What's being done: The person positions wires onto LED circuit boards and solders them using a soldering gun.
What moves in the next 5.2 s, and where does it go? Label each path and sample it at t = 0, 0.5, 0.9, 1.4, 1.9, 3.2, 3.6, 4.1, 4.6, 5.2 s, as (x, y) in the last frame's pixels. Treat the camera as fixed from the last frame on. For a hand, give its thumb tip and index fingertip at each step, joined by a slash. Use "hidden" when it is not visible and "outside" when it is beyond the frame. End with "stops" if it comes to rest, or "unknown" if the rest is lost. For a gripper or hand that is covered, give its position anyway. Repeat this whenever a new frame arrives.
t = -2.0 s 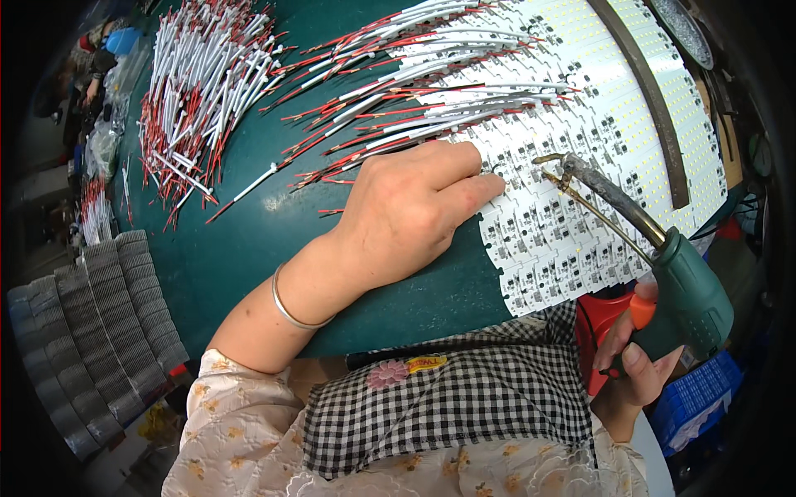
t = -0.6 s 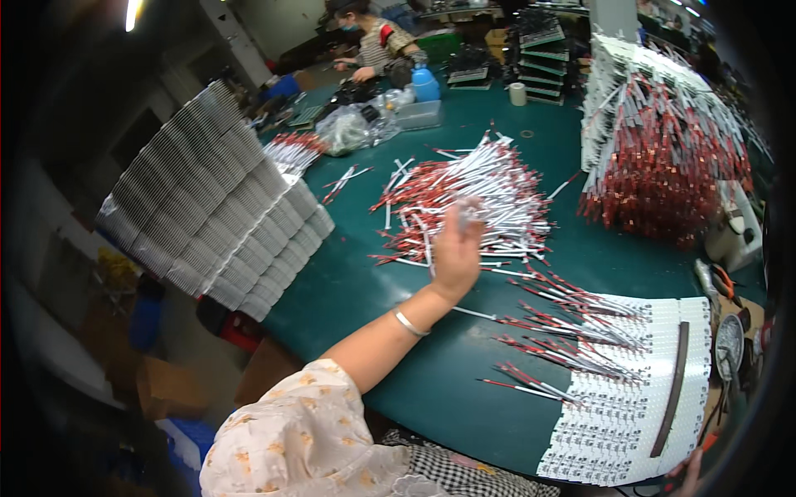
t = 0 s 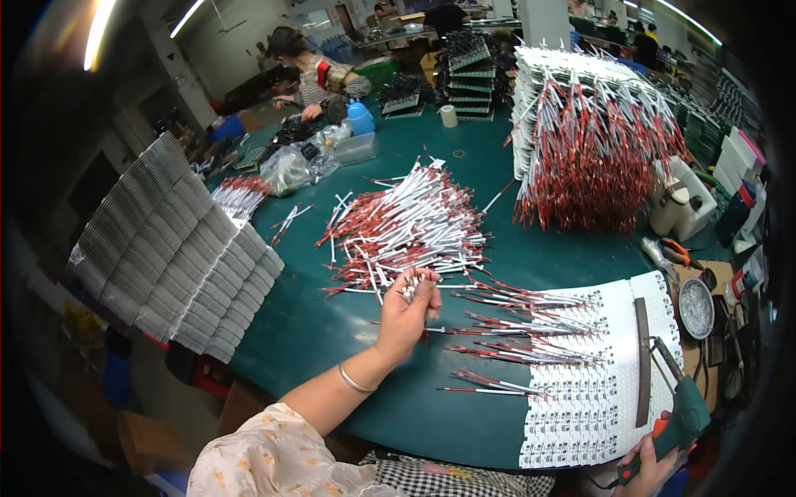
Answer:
green soldering gun: (685, 405) (668, 432) (656, 450) (635, 455) (629, 451) (635, 462) (621, 467) (621, 471) (650, 455) (643, 456)
handful of red and white wires: (414, 287) (499, 327) (524, 376) (538, 411) (543, 411) (537, 408) (535, 412) (537, 418) (539, 401) (550, 407)
left hand: (431, 283)/(433, 272) (527, 344)/(526, 335) (520, 373)/(556, 367) (536, 394)/(553, 386) (540, 395)/(555, 385) (534, 392)/(558, 383) (537, 397)/(555, 391) (535, 404)/(559, 392) (549, 392)/(562, 379) (546, 397)/(571, 383)
right hand: (646, 439)/(662, 417) (622, 471)/(644, 444) (616, 483)/(640, 455) (588, 495)/(622, 463) (586, 488)/(609, 464) outside/(611, 472) (580, 495)/(595, 480) outside/(593, 482) (607, 490)/(626, 467) (604, 487)/(621, 468)

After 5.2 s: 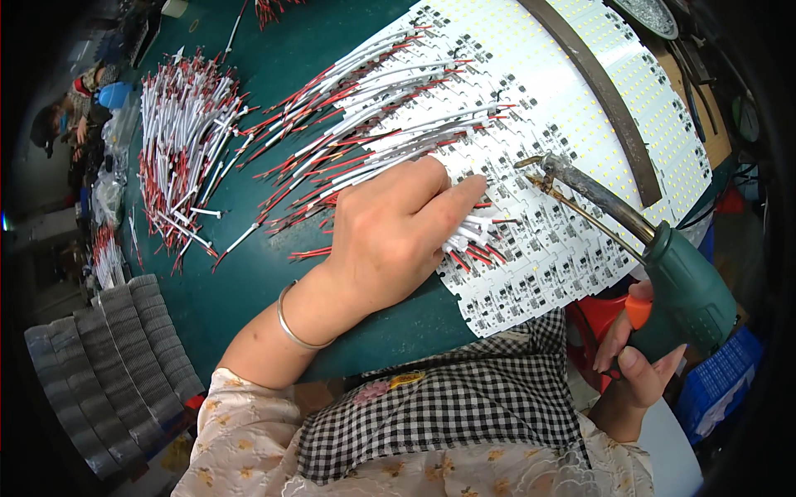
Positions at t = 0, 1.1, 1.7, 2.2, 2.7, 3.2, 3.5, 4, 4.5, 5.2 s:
green soldering gun: (677, 263) (646, 264) (669, 264) (672, 258) (677, 278) (646, 287) (653, 294) (722, 284) (694, 272) (672, 259)
handful of red and white wires: (466, 235) (468, 236) (469, 237) (470, 238) (462, 235) (462, 245) (469, 248) (462, 232) (484, 217) (488, 228)
left hand: (452, 217)/(476, 181) (454, 222)/(473, 183) (443, 216)/(470, 186) (446, 219)/(470, 188) (450, 214)/(481, 182) (458, 224)/(481, 193) (460, 224)/(483, 192) (450, 210)/(469, 179) (452, 203)/(491, 166) (449, 206)/(495, 175)
right hand: (632, 344)/(646, 278) (599, 336)/(618, 297) (620, 341)/(635, 283) (620, 339)/(636, 284) (620, 361)/(640, 294) (595, 357)/(616, 309) (585, 373)/(616, 314) (661, 357)/(689, 290) (645, 348)/(668, 281) (626, 340)/(641, 276)

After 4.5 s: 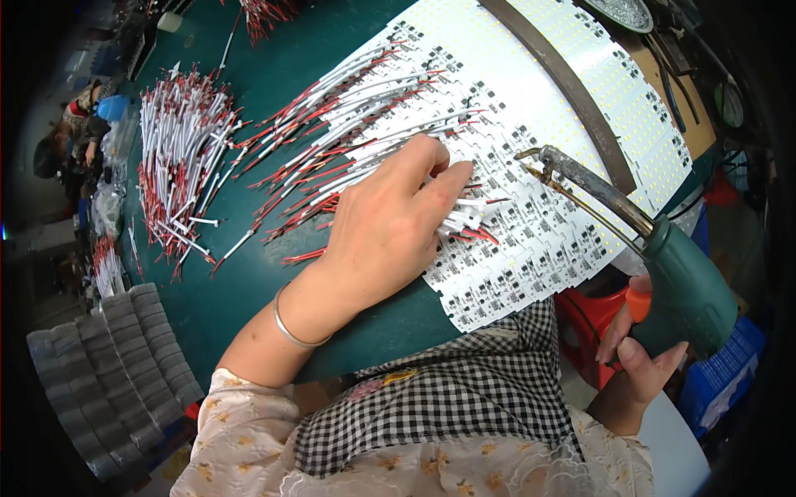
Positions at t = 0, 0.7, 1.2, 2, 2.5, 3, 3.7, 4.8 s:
green soldering gun: (677, 258) (653, 247) (642, 246) (671, 258) (646, 277) (643, 282) (724, 263) (653, 247)
handful of red and white wires: (461, 216) (466, 227) (466, 227) (468, 228) (467, 235) (474, 239) (470, 212) (473, 229)
left hand: (432, 204)/(465, 168) (429, 208)/(470, 176) (440, 208)/(463, 179) (442, 207)/(463, 180) (446, 212)/(468, 190) (443, 224)/(476, 188) (444, 186)/(490, 145) (438, 205)/(483, 170)
right hand: (629, 337)/(651, 270) (609, 329)/(624, 268) (602, 326)/(620, 269) (616, 339)/(633, 273) (594, 347)/(610, 300) (590, 349)/(614, 294) (658, 352)/(683, 271) (610, 325)/(630, 267)

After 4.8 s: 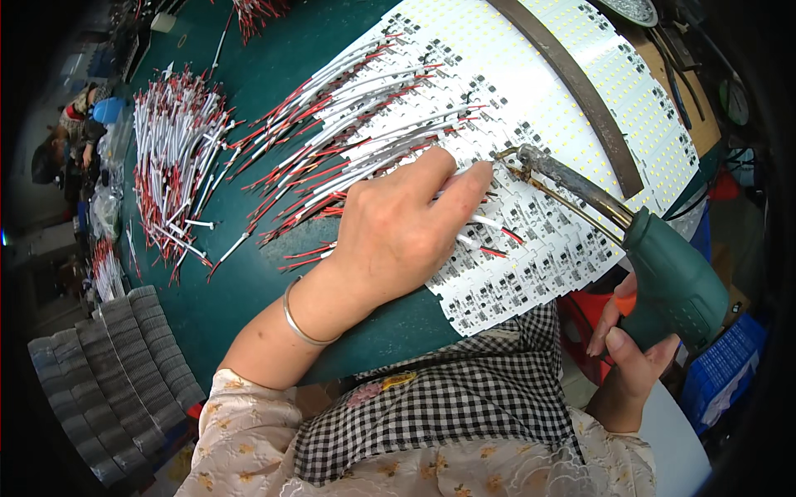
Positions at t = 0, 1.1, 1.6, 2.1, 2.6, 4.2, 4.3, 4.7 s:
green soldering gun: (659, 248) (677, 268) (667, 274) (649, 286) (693, 266) (659, 247) (659, 247) (698, 245)
handful of red and white wires: (474, 230) (468, 223) (478, 231) (486, 236) (487, 230) (495, 206) stops
left hand: (438, 204)/(484, 168) (438, 198)/(480, 175) (462, 201)/(483, 178) (451, 212)/(494, 178) (446, 211)/(492, 177) (466, 186)/(490, 165) (467, 186)/(490, 165) (473, 188)/(490, 165)
right hand: (614, 329)/(635, 267) (632, 341)/(648, 281) (617, 344)/(634, 295) (588, 354)/(621, 299) (634, 347)/(647, 281) (616, 320)/(635, 270) (615, 319)/(635, 269) (644, 330)/(652, 266)

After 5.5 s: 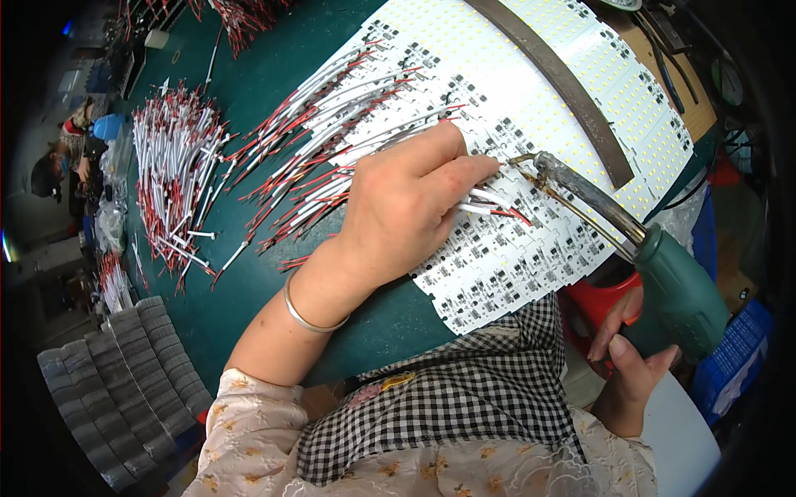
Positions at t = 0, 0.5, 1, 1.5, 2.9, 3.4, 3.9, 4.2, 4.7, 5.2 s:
green soldering gun: (669, 266) (664, 269) (694, 254) (701, 250) (668, 225) (693, 224) (698, 251) (680, 254) (662, 256) (710, 256)
handful of red and white wires: (483, 203) (485, 206) (487, 206) (469, 190) (497, 181) (499, 181) (500, 182) (498, 182) (506, 187) (504, 190)
left hand: (437, 186)/(493, 162) (463, 188)/(484, 167) (462, 189)/(485, 169) (445, 163)/(473, 131) (441, 176)/(496, 142) (444, 174)/(498, 142) (453, 168)/(504, 148) (463, 167)/(501, 155) (463, 163)/(505, 153) (470, 180)/(508, 153)
right hand: (614, 338)/(633, 286) (603, 340)/(628, 290) (635, 333)/(650, 269) (646, 331)/(654, 262) (627, 305)/(636, 255) (644, 305)/(655, 241) (644, 331)/(658, 264) (627, 327)/(648, 269) (617, 325)/(637, 271) (655, 337)/(667, 268)

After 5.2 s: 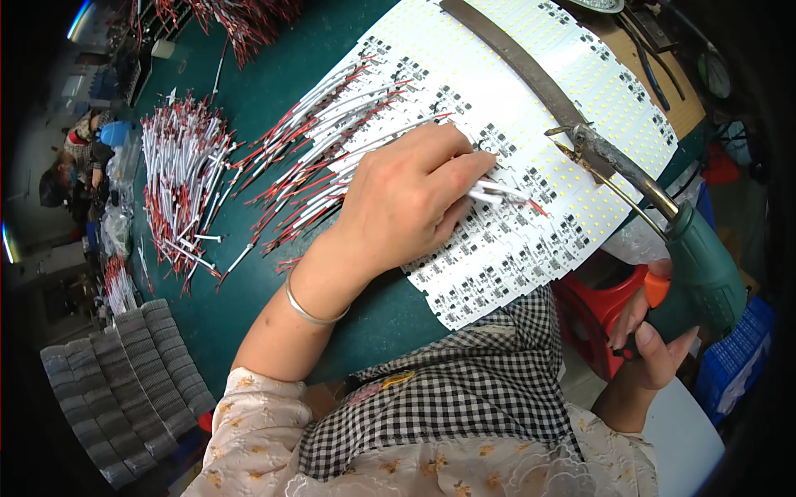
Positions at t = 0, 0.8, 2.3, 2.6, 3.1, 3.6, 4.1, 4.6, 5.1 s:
green soldering gun: (698, 246) (617, 292) (589, 295) (582, 297) (573, 296) (604, 284) (597, 308) (582, 321) (632, 312)
handful of red and white wires: (489, 191) (385, 310) (394, 319) (394, 320) (396, 319) (396, 318) (390, 308) (395, 310) (397, 313)
left hand: (458, 183)/(490, 157) (372, 284)/(390, 266) (375, 288)/(400, 265) (379, 290)/(397, 268) (381, 290)/(393, 266) (381, 289)/(396, 266) (371, 284)/(405, 269) (372, 286)/(404, 269) (378, 285)/(405, 271)
right hand: (645, 328)/(656, 261) (569, 372)/(596, 300) (543, 368)/(569, 307) (537, 370)/(561, 309) (532, 364)/(552, 325) (555, 369)/(577, 302) (550, 379)/(572, 321) (539, 381)/(555, 331) (568, 382)/(596, 309)

